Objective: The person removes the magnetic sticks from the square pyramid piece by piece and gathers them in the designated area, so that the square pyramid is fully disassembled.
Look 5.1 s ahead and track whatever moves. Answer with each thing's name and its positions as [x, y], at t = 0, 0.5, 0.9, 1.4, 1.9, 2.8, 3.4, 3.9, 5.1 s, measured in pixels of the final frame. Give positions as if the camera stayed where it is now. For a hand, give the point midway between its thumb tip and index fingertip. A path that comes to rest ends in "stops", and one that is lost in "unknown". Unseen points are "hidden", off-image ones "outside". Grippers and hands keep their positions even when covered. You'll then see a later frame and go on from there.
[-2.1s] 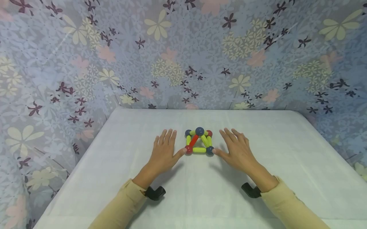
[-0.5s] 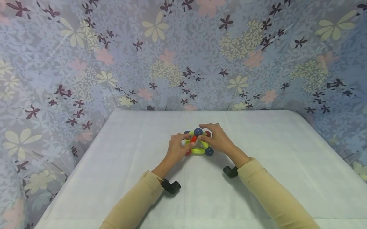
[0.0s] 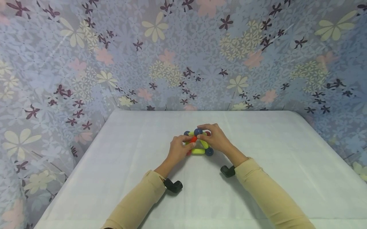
magnetic stick-and-ball pyramid: [198, 144] [199, 148] [200, 159] [200, 161] stops
blue magnetic ball: [198, 132] [199, 136] [200, 147] [200, 149] [200, 149] [200, 150] [201, 151] stops
yellow-green magnetic stick: [192, 134] [192, 138] [192, 147] [192, 150] [192, 149] [191, 153] [192, 154] [192, 152] [186, 154]
left hand: [198, 140] [199, 146] [199, 156] [200, 159] [199, 159] [198, 168] [192, 152] [199, 152] [192, 152]
right hand: [202, 132] [203, 137] [204, 146] [203, 149] stops

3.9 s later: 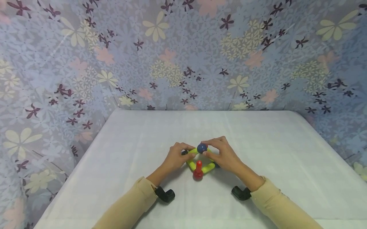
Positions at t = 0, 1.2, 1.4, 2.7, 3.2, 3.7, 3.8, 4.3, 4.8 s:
blue magnetic ball: [202, 148] [203, 149] [203, 149] [206, 140] [205, 140] [203, 141] [203, 141] [210, 139] [217, 140]
yellow-green magnetic stick: hidden hidden hidden [199, 147] [199, 146] [197, 147] [197, 147] [192, 146] [183, 145]
yellow-green magnetic stick: [193, 151] [186, 153] [184, 153] [191, 166] [191, 166] [190, 168] [190, 168] [190, 169] [182, 167]
left hand: [200, 152] [192, 151] [190, 152] [192, 147] [205, 145] [204, 147] [204, 147] [197, 146] [189, 144]
right hand: [206, 148] [206, 150] [206, 149] [209, 139] [208, 139] [205, 141] [206, 141] [213, 138] [219, 140]

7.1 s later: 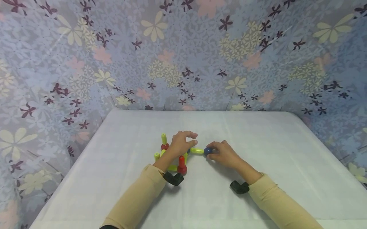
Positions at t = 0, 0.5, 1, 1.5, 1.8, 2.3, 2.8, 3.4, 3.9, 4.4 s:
blue magnetic ball: [208, 151] [208, 151] [207, 151] [207, 151] [213, 150] [211, 145] [220, 130] stops
left hand: [202, 138] [200, 149] [200, 150] [200, 151] [199, 150] [196, 149] [197, 150] [196, 149] [188, 132] [167, 134]
right hand: [212, 152] [211, 152] [210, 151] [210, 152] [215, 151] [215, 144] [224, 129] [225, 127] [225, 127] [196, 140]

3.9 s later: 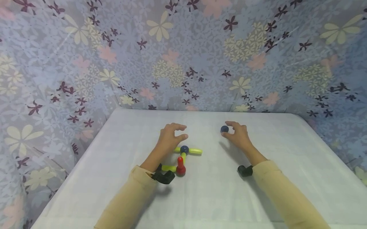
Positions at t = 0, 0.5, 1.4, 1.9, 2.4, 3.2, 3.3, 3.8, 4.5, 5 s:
magnetic stick-and-ball pyramid: [173, 160] [173, 160] [176, 160] [201, 167] [210, 171] [210, 171] [210, 171] [214, 173] stops
yellow-green magnetic stick: [162, 140] [162, 139] [166, 141] [189, 148] [196, 151] [186, 157] [187, 157] [191, 159] [186, 156] [184, 138]
yellow-green magnetic stick: [156, 159] [156, 159] [161, 162] [189, 171] [197, 174] [197, 174] [197, 174] [202, 176] stops
left hand: [191, 132] [170, 134] [174, 141] [196, 148] [203, 150] [191, 157] [192, 158] [195, 159] [191, 156] [188, 139]
right hand: [228, 127] [200, 140] [186, 150] [208, 156] [217, 160] [217, 160] [216, 160] [206, 160] stops

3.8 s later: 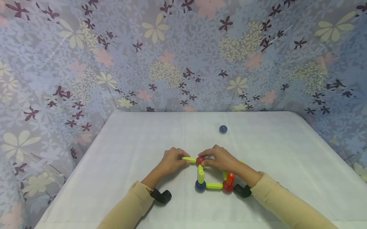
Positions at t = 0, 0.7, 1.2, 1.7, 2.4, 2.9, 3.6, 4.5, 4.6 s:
yellow-green magnetic stick: [189, 160] [184, 157] [182, 139] [182, 130] stops
yellow-green magnetic stick: [201, 177] [201, 176] [201, 176] [201, 177] [201, 176] [201, 175] [191, 158] [192, 152] [192, 152]
left hand: [194, 160] [189, 157] [187, 140] [186, 131] [191, 154] [208, 176] [197, 158] [198, 153] [198, 153]
right hand: [204, 160] [205, 160] [205, 160] [206, 161] [205, 160] [205, 160] [218, 160] [206, 160] [206, 160]

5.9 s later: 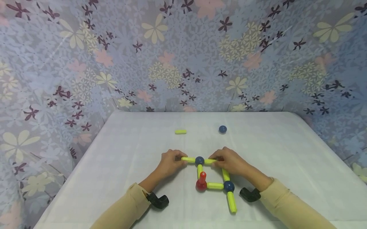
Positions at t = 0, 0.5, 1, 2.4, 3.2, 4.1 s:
yellow-green magnetic stick: [188, 160] [190, 161] [190, 161] [180, 133] stops
left hand: [191, 160] [193, 160] [195, 161] [184, 132] [185, 131] [210, 181]
right hand: [215, 162] [205, 161] [204, 162] stops

